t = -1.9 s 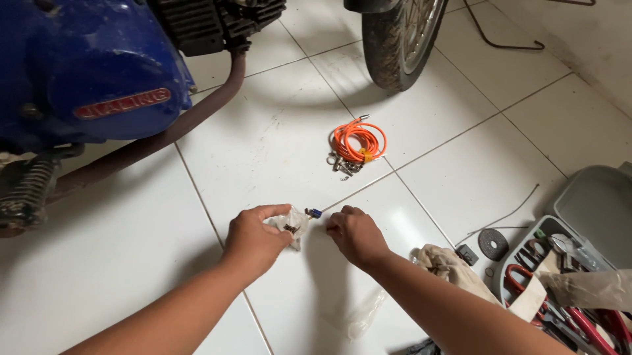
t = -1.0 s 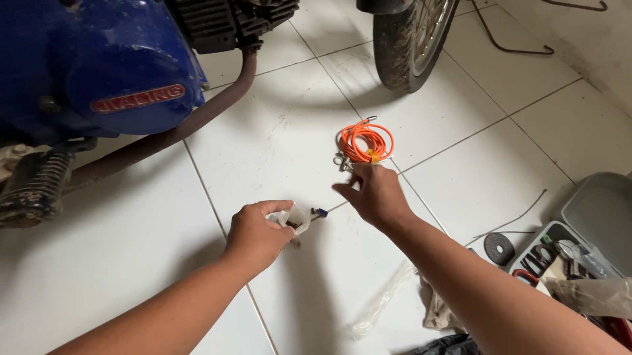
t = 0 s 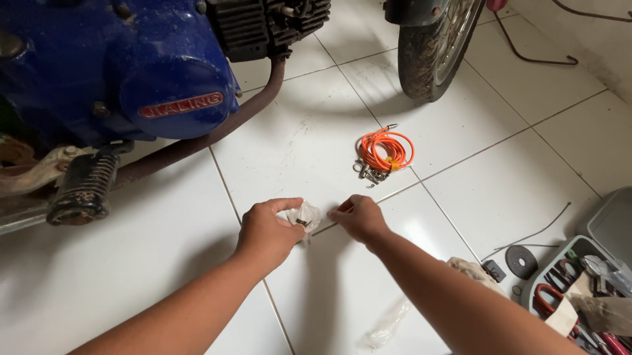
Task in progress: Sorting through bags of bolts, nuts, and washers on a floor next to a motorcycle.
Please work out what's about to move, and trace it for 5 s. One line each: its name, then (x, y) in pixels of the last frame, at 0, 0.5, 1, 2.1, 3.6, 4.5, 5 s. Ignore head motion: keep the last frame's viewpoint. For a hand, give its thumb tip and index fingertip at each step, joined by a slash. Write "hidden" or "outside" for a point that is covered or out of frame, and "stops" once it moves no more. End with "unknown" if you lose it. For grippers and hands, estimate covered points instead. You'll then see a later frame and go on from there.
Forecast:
clear plastic bag of small hardware: (305, 218) (303, 215) (358, 218) (410, 344) outside outside outside
small blue connector: (349, 217) (364, 218) (470, 233) outside hidden hidden hidden
left hand: (300, 232)/(299, 204) (301, 226)/(301, 197) (352, 231)/(355, 192) outside/(392, 291) outside outside outside
right hand: (331, 211)/(340, 214) (356, 205)/(357, 210) (448, 203)/(435, 198) outside/(502, 332) outside outside outside

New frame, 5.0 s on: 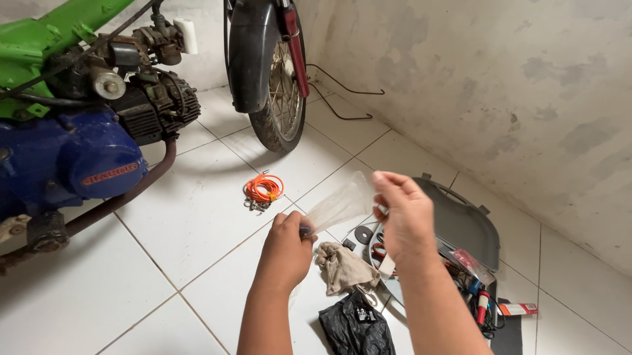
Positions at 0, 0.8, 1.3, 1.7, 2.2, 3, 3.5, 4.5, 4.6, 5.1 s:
clear plastic bag of small hardware: (335, 207) (318, 217) (245, 218) (234, 220) (245, 200) (259, 216) (271, 243) (320, 212) (324, 211) (327, 202)
left hand: (308, 239)/(308, 232) (296, 227)/(323, 253) (253, 214)/(260, 209) (246, 212)/(247, 209) (249, 202)/(262, 202) (267, 215)/(278, 208) (267, 224)/(247, 217) (308, 203)/(305, 157) (312, 202)/(310, 161) (321, 197)/(312, 165)
right hand: (373, 181)/(375, 180) (331, 202)/(329, 200) (335, 220)/(334, 216) (334, 221)/(334, 216) (294, 243)/(290, 243) (295, 224)/(292, 220) (282, 262)/(281, 255) (326, 200)/(325, 202) (328, 197)/(328, 199) (334, 190)/(333, 185)

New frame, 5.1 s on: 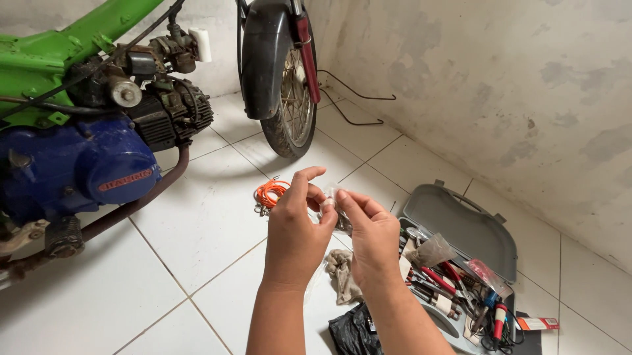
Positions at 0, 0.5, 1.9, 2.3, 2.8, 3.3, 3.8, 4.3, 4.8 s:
clear plastic bag of small hardware: (337, 209) (318, 218) (332, 209) (326, 216) (328, 221) (342, 221) (330, 235) (338, 257) (324, 246)
left hand: (330, 205)/(321, 171) (315, 202)/(301, 190) (319, 198)/(322, 191) (322, 189)/(315, 192) (315, 192)/(320, 193) (354, 215)/(355, 206) (328, 226)/(303, 201) (240, 233)/(241, 232) (232, 222)/(236, 221)
right hand: (343, 196)/(342, 192) (324, 206)/(316, 202) (345, 198)/(333, 194) (332, 198)/(317, 194) (328, 206)/(323, 204) (358, 190)/(351, 196) (342, 211)/(337, 215) (345, 240)/(341, 242) (341, 236)/(342, 233)

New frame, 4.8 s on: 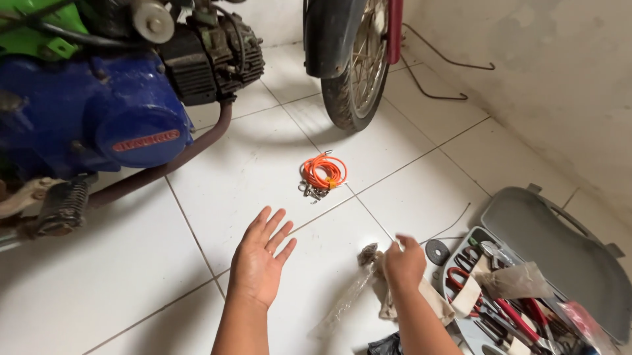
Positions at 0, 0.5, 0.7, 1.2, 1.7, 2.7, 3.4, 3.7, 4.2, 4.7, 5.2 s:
coiled orange cable: (324, 172) (324, 172) (324, 172) (383, 181) (418, 220) stops
long narrow clear plastic bag: (346, 301) (346, 301) (346, 301) (346, 301) (346, 301) (346, 301) (346, 301) (373, 289) (345, 287) (295, 270) (254, 262)
left hand: (263, 218)/(269, 211) (273, 213)/(273, 210) (272, 212)/(275, 208) (269, 213)/(272, 211) (262, 211)/(269, 206) (239, 217)/(249, 211) (254, 247)/(263, 241) (263, 255)/(273, 245) (335, 310)/(328, 274) (303, 279)/(300, 280) (265, 267)/(264, 273)
right hand: (393, 244)/(395, 240) (342, 207)/(336, 192) (340, 198)/(334, 189) (387, 227)/(379, 205) (349, 212)/(360, 192) (308, 194)/(303, 183) (313, 275)/(311, 255) (365, 277)/(377, 268) (346, 287)/(357, 282) (329, 287)/(331, 273) (281, 292)/(277, 272)

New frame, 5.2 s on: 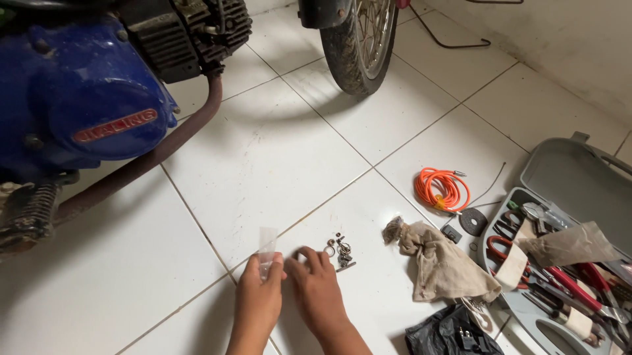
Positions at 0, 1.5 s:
long narrow clear plastic bag: (267, 250) (348, 266)
left hand: (278, 256)/(278, 262) (347, 283)/(333, 262)
right hand: (299, 280)/(292, 259) (375, 258)/(376, 242)

